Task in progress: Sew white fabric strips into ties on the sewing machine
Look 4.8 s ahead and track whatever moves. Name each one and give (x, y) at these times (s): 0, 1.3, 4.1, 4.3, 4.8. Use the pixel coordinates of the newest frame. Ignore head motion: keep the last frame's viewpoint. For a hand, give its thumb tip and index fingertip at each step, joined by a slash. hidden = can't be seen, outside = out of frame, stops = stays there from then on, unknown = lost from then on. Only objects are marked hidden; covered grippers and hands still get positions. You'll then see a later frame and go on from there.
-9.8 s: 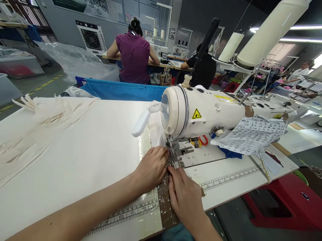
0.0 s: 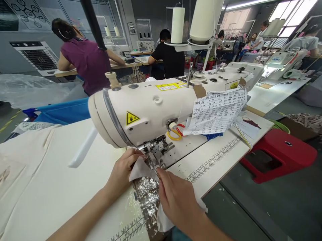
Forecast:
wooden-handled awl: (157, 174) (155, 173) hidden (179, 202) (170, 190)
sheer white fabric piece with strip: (162, 204) (159, 202) (166, 215) (162, 216) (157, 210)
left hand: (142, 162)/(146, 160) (144, 160)/(145, 160) (135, 167)/(150, 161) (136, 166)/(149, 161) (139, 168)/(149, 162)

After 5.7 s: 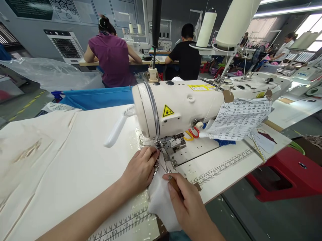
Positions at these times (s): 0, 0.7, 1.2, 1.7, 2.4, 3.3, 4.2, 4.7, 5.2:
wooden-handled awl: (173, 181) (173, 171) (170, 168) (168, 167) (168, 167) (167, 165) (190, 208) (188, 203) (182, 196)
sheer white fabric piece with strip: (161, 194) (160, 179) (159, 176) (158, 175) (158, 174) (158, 173) (169, 197) (170, 195) (170, 191)
left hand: (153, 161)/(160, 152) (156, 150)/(157, 154) (156, 150)/(157, 153) (157, 149)/(157, 153) (156, 150)/(157, 153) (155, 150)/(155, 152) (158, 163)/(165, 157) (157, 168)/(164, 155) (161, 173)/(167, 158)
right hand: (171, 184)/(163, 178) (177, 175)/(172, 166) (173, 172)/(168, 163) (171, 172)/(166, 162) (171, 172)/(166, 161) (169, 171)/(167, 160) (190, 214)/(184, 198) (188, 207)/(180, 196) (184, 199)/(177, 192)

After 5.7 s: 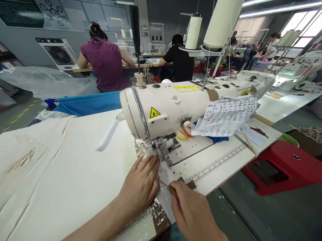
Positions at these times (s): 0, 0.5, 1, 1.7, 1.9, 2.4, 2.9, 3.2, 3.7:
wooden-handled awl: (172, 190) (167, 178) (170, 188) (193, 190) (193, 189) (193, 188) (182, 192) (164, 186) hidden
sheer white fabric piece with strip: (164, 183) (159, 176) (161, 177) (161, 170) (148, 153) (145, 150) (141, 146) (141, 141) (140, 140)
left hand: (157, 175)/(163, 161) (152, 165)/(157, 154) (158, 172)/(161, 159) (159, 176)/(162, 161) (161, 177)/(162, 161) (160, 178)/(162, 162) (157, 171)/(159, 156) (154, 167)/(157, 156) (153, 166)/(157, 156)
right hand: (176, 193)/(168, 190) (172, 184)/(164, 179) (172, 192)/(166, 190) (189, 190)/(185, 186) (189, 190)/(186, 186) (189, 189)/(186, 178) (176, 190)/(169, 183) (162, 181)/(155, 178) (163, 178)/(156, 172)

